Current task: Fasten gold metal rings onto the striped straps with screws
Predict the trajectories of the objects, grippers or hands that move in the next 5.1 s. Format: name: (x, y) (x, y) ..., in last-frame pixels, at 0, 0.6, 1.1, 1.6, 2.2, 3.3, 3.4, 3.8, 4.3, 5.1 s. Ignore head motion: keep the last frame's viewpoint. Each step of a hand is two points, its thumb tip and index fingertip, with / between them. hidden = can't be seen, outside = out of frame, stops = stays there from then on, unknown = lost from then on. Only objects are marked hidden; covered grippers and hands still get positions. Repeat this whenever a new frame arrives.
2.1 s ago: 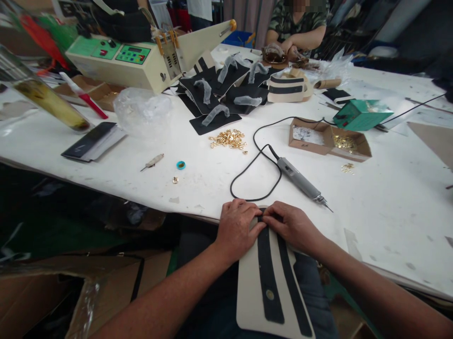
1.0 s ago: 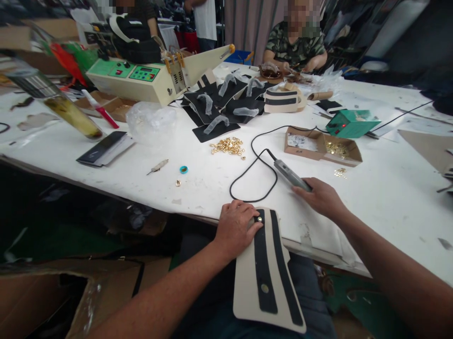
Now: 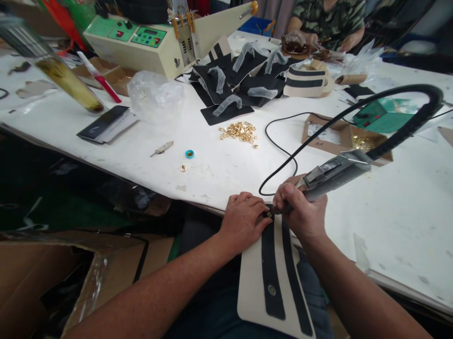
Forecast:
beige and black striped bag panel with handle: (273, 270) (274, 271) (276, 270) (277, 270) (279, 271) (273, 264) (282, 268) (275, 203) (262, 194) (259, 188)
grey corded electric screwdriver: (326, 179) (321, 189) (316, 189) (323, 188) (320, 188) (302, 186) (307, 187) (303, 184) stops
left hand: (272, 221)/(269, 213) (273, 219)/(269, 214) (272, 220)/(271, 213) (274, 219)/(270, 214) (273, 220)/(268, 213) (246, 231)/(271, 216) (262, 229)/(278, 217) (276, 208)/(272, 219) (269, 209)/(261, 224) (263, 218)/(259, 242)
right hand: (284, 185)/(291, 198) (272, 200)/(281, 205) (273, 204)/(281, 207) (279, 199)/(285, 205) (269, 205)/(278, 208) (312, 197)/(315, 184) (321, 204)/(321, 194) (316, 233)/(316, 226) (278, 229)/(284, 232) (283, 223)/(263, 240)

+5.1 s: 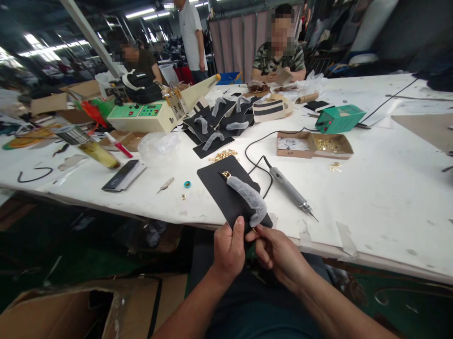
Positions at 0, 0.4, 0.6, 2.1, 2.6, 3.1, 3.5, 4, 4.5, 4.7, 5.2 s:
beige and black striped bag panel with handle: (235, 198) (236, 202) (251, 209) hidden hidden hidden hidden hidden hidden hidden hidden
beige and black striped bag panel with handle: (213, 144) (213, 144) (213, 144) (213, 144) (205, 146) (205, 136) (204, 220) (187, 250) (205, 244) (207, 244) (218, 243)
gold metal ring: hidden hidden hidden hidden hidden hidden hidden (197, 203) (201, 234) (209, 232) (222, 226)
left hand: (240, 219)/(242, 240) (235, 210)/(236, 228) (247, 222)/(253, 235) (246, 203)/(248, 213) (257, 220)/(260, 217) (238, 212)/(241, 211) (185, 213)/(195, 211) (171, 241)/(186, 235) (194, 234)/(204, 232) (205, 238)/(210, 232) (220, 239)/(221, 234)
right hand: (257, 221)/(248, 239) (253, 241)/(261, 261) (293, 196)/(292, 196) (322, 154)/(318, 160) (212, 144)/(206, 138) (211, 132)/(210, 129) (222, 173)/(226, 171) (195, 201)/(200, 205) (201, 238)/(201, 235) (211, 237)/(208, 232) (223, 233)/(225, 231)

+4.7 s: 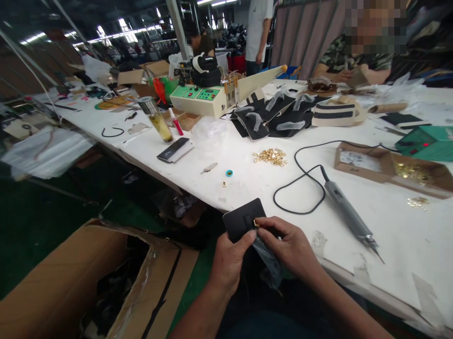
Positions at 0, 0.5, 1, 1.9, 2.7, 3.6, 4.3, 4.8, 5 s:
beige and black striped bag panel with handle: (251, 235) (271, 240) (274, 243) (277, 248) (283, 244) (314, 262) (328, 299) (307, 288) (308, 284)
gold metal ring: (256, 224) (273, 224) (276, 229) (284, 237) (285, 237) hidden hidden hidden hidden
left hand: (256, 230)/(254, 224) (273, 237)/(270, 231) (274, 242)/(270, 236) (275, 244)/(271, 241) (278, 247)/(282, 241) (294, 277)/(289, 235) (307, 241)/(296, 231) (291, 237)/(287, 226) (287, 235)/(285, 223)
right hand: (259, 230)/(255, 224) (275, 231)/(274, 230) (280, 236)/(277, 237) (284, 242)/(281, 238) (288, 239)/(286, 245) (297, 242)/(289, 245) (313, 235)/(303, 241) (298, 233)/(300, 238) (295, 231)/(299, 237)

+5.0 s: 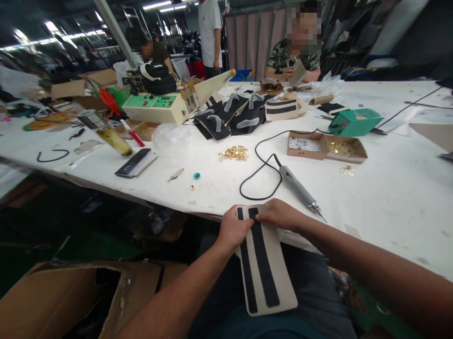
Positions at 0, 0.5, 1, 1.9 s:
beige and black striped bag panel with handle: (265, 259) (266, 257) (266, 256) (260, 228)
left hand: (252, 223)/(249, 213) (252, 221)/(248, 212) (251, 218)/(239, 198) (253, 214)/(249, 208)
right hand: (258, 218)/(262, 221) (260, 216)/(258, 211) (260, 215)/(260, 215) (350, 174)/(345, 177)

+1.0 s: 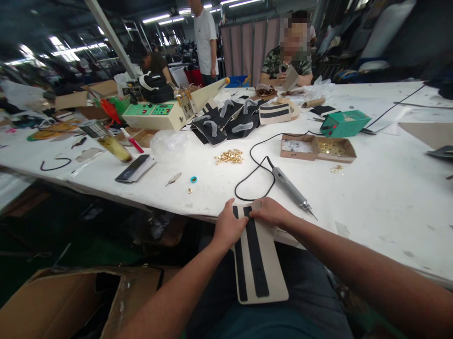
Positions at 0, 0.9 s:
beige and black striped bag panel with handle: (259, 254) (253, 228)
left hand: (244, 218)/(233, 199) (247, 214)/(243, 209)
right hand: (253, 215)/(253, 215) (339, 173)/(335, 176)

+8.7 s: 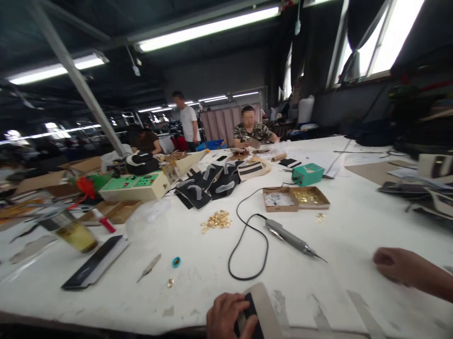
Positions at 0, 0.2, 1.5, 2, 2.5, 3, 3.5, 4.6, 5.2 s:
small gold washer with screw: hidden hidden hidden hidden hidden hidden (269, 301) (253, 312) (253, 311)
right hand: (382, 277)/(381, 272) (364, 253)/(363, 251) unknown

